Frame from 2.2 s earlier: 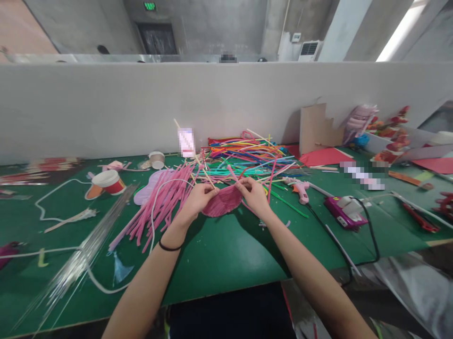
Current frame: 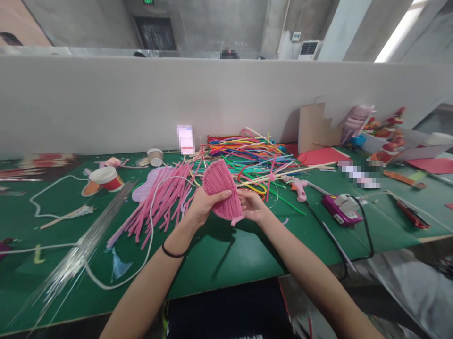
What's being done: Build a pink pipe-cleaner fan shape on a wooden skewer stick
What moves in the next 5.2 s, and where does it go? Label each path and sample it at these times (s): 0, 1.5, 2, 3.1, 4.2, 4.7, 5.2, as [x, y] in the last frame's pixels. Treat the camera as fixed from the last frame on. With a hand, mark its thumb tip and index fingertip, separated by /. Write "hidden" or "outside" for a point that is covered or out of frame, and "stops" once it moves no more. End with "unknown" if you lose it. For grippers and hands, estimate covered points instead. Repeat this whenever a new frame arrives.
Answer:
pink pipe-cleaner fan on wooden skewer: [222, 191] [200, 180] [199, 179] [196, 179] [199, 185] [222, 190] [215, 196]
left hand: [231, 193]/[228, 183] [207, 177]/[200, 172] [207, 177]/[198, 172] [204, 176]/[196, 172] [202, 180]/[202, 174] [217, 192]/[221, 175] [210, 178]/[222, 182]
right hand: [234, 193]/[237, 195] [233, 186]/[237, 184] [224, 187]/[224, 193] [229, 186]/[224, 186] [232, 184]/[234, 184] [242, 175]/[233, 177] [233, 185]/[230, 183]

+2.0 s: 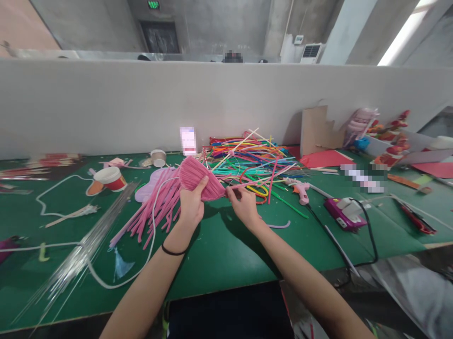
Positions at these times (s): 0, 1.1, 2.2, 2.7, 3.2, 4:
pink pipe-cleaner fan on wooden skewer: [201, 180] [199, 180] [202, 186] [224, 192] [217, 197] [218, 202]
left hand: [209, 178]/[201, 173] [206, 178]/[198, 173] [204, 181]/[204, 176] [219, 193]/[224, 177] [212, 179]/[224, 183] [218, 183]/[219, 183]
right hand: [227, 189]/[226, 194] [231, 187]/[227, 188] [234, 185]/[236, 186] [245, 177]/[235, 179] [235, 187]/[232, 185] [230, 202]/[228, 203]

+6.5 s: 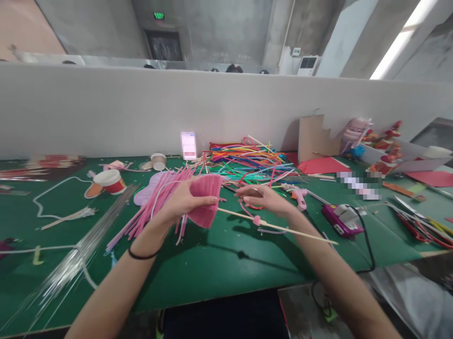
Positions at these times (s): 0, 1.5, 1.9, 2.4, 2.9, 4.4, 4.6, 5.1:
pink pipe-cleaner fan on wooden skewer: [205, 200] [213, 207] [209, 193] [212, 196] [210, 196] [204, 193] [196, 192] [181, 187]
scissors with red and yellow handles: [251, 201] [251, 201] [251, 201] [251, 201] [251, 201] [251, 201] [248, 196] [247, 188]
left hand: [219, 199]/[217, 182] [225, 213]/[221, 208] [223, 190]/[217, 186] [219, 182]/[218, 184] [212, 181]/[214, 182] [213, 197]/[213, 190] [207, 195]/[207, 194] [186, 187]/[188, 182]
right hand: [246, 199]/[238, 193] [234, 190]/[228, 194] [236, 186]/[234, 188] [233, 186]/[225, 182] [237, 182]/[231, 178] [232, 185]/[225, 189] [249, 193]/[249, 190] [247, 190]/[248, 186]

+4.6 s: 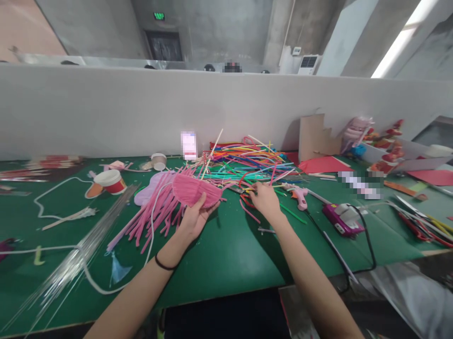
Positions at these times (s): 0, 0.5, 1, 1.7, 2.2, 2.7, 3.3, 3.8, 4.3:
pink pipe-cleaner fan on wooden skewer: [196, 191] [181, 186] [188, 188] [188, 188] [188, 188] [194, 190] [195, 191] [194, 191] [185, 187]
scissors with red and yellow handles: [248, 195] [247, 188] [251, 191] [247, 195] [232, 203] [229, 206] [229, 208] [230, 208] [242, 196]
left hand: [207, 194]/[207, 193] [186, 186]/[188, 182] [189, 187]/[193, 184] [187, 187]/[194, 184] [188, 187]/[196, 186] [193, 188]/[200, 188] [194, 188]/[201, 189] [194, 188]/[202, 190] [190, 186]/[191, 185]
right hand: [249, 192]/[250, 189] [247, 190]/[249, 186] [241, 193]/[250, 191] [235, 198]/[248, 187] [233, 207]/[236, 195] [231, 212]/[233, 200] [228, 215]/[231, 203] [228, 214]/[234, 206] [238, 198]/[248, 196]

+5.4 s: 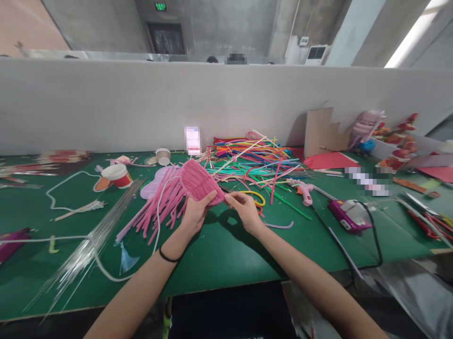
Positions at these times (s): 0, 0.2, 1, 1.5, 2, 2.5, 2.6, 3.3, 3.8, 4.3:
pink pipe-cleaner fan on wooden skewer: [200, 183] [200, 183] [193, 182] [195, 183] [199, 183] [215, 191] [214, 191] [214, 188] [223, 177] [207, 185]
left hand: [217, 193]/[210, 185] [218, 193]/[209, 184] [216, 192]/[208, 185] [216, 192]/[209, 187] [217, 193]/[212, 188] [228, 204]/[226, 196] [229, 205]/[227, 196] [210, 188]/[211, 185] [203, 184]/[215, 185] [187, 177]/[208, 173]
right hand: [227, 197]/[226, 201] [228, 195]/[229, 202] [226, 192]/[222, 195] [220, 197]/[222, 202] [245, 181]/[237, 180] [229, 193]/[228, 186] [228, 194]/[228, 187] [226, 196]/[225, 189] [231, 189]/[230, 181] [238, 186]/[239, 180]

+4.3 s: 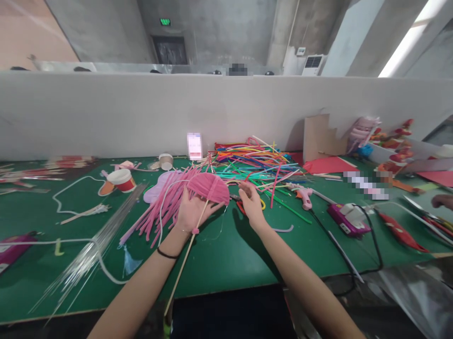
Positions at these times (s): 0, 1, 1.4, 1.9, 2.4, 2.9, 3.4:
pink pipe-cleaner fan on wooden skewer: [209, 188] [218, 186] [217, 189] [216, 191] stops
left hand: [190, 181]/[210, 177] [203, 188]/[206, 189] [208, 193]/[207, 188] [208, 191]/[208, 186] [194, 184]/[207, 182] [190, 182]/[204, 181] [189, 182]/[202, 181]
right hand: [239, 190]/[239, 184] [235, 188]/[232, 191] [231, 192]/[229, 193] [227, 192]/[227, 193] [230, 188]/[227, 190] stops

